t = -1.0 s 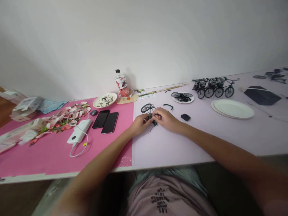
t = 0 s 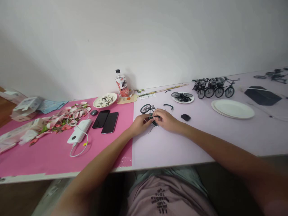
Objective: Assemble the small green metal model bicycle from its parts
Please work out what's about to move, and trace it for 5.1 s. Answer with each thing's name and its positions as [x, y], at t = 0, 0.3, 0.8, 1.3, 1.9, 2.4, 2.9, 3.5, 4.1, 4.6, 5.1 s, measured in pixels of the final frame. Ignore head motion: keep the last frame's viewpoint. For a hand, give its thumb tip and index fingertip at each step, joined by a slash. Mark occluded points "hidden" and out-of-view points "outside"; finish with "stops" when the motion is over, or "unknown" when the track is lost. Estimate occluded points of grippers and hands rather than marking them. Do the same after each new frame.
small green model bicycle: [151, 115] [151, 114] [151, 114] [151, 114] [151, 115] [152, 115] [149, 112] [150, 111] [146, 110] stops
small thin screwdriver: [157, 116] [157, 116] [157, 116] [158, 114] [158, 115] [161, 107] [163, 105] [162, 107] [166, 107] [162, 114] [167, 109]
left hand: [154, 119]/[154, 119] [153, 120]/[154, 119] [154, 119]/[153, 119] [153, 119]/[153, 119] [154, 120]/[154, 118] [155, 121]/[155, 119] [152, 118]/[152, 114] [151, 118]/[152, 113] [147, 113]/[147, 110] [144, 111]/[144, 108] [145, 111]/[145, 109]
right hand: [155, 118]/[155, 120] [154, 117]/[157, 120] [154, 117]/[157, 119] [153, 117]/[156, 118] [154, 117]/[159, 118] [153, 116]/[161, 114] [153, 115]/[164, 112] [152, 116]/[163, 113] [162, 103]/[159, 111] [158, 115]/[159, 116] [164, 112]/[164, 112]

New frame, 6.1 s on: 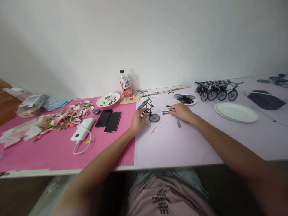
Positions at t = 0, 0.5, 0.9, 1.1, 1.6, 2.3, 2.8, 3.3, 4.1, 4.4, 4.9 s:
small green model bicycle: [148, 110] [150, 111] [150, 110] [150, 111] [150, 110] [152, 112] [152, 112] [152, 112] stops
small thin screwdriver: [173, 110] [172, 111] [171, 112] [170, 112] [171, 111] [172, 111] [172, 111] [169, 108] [161, 113] stops
left hand: [149, 113]/[149, 109] [151, 114]/[151, 110] [152, 114]/[151, 111] [152, 115]/[152, 111] [152, 115]/[152, 111] [154, 116]/[154, 113] [154, 117]/[154, 113] [154, 117]/[154, 113] [156, 119]/[156, 115] stops
right hand: [170, 112]/[170, 112] [168, 112]/[169, 113] [169, 113]/[171, 115] [168, 113]/[170, 114] [170, 113]/[171, 114] [170, 113]/[170, 114] [169, 113]/[169, 114] [168, 109]/[166, 112] [157, 116]/[157, 118] stops

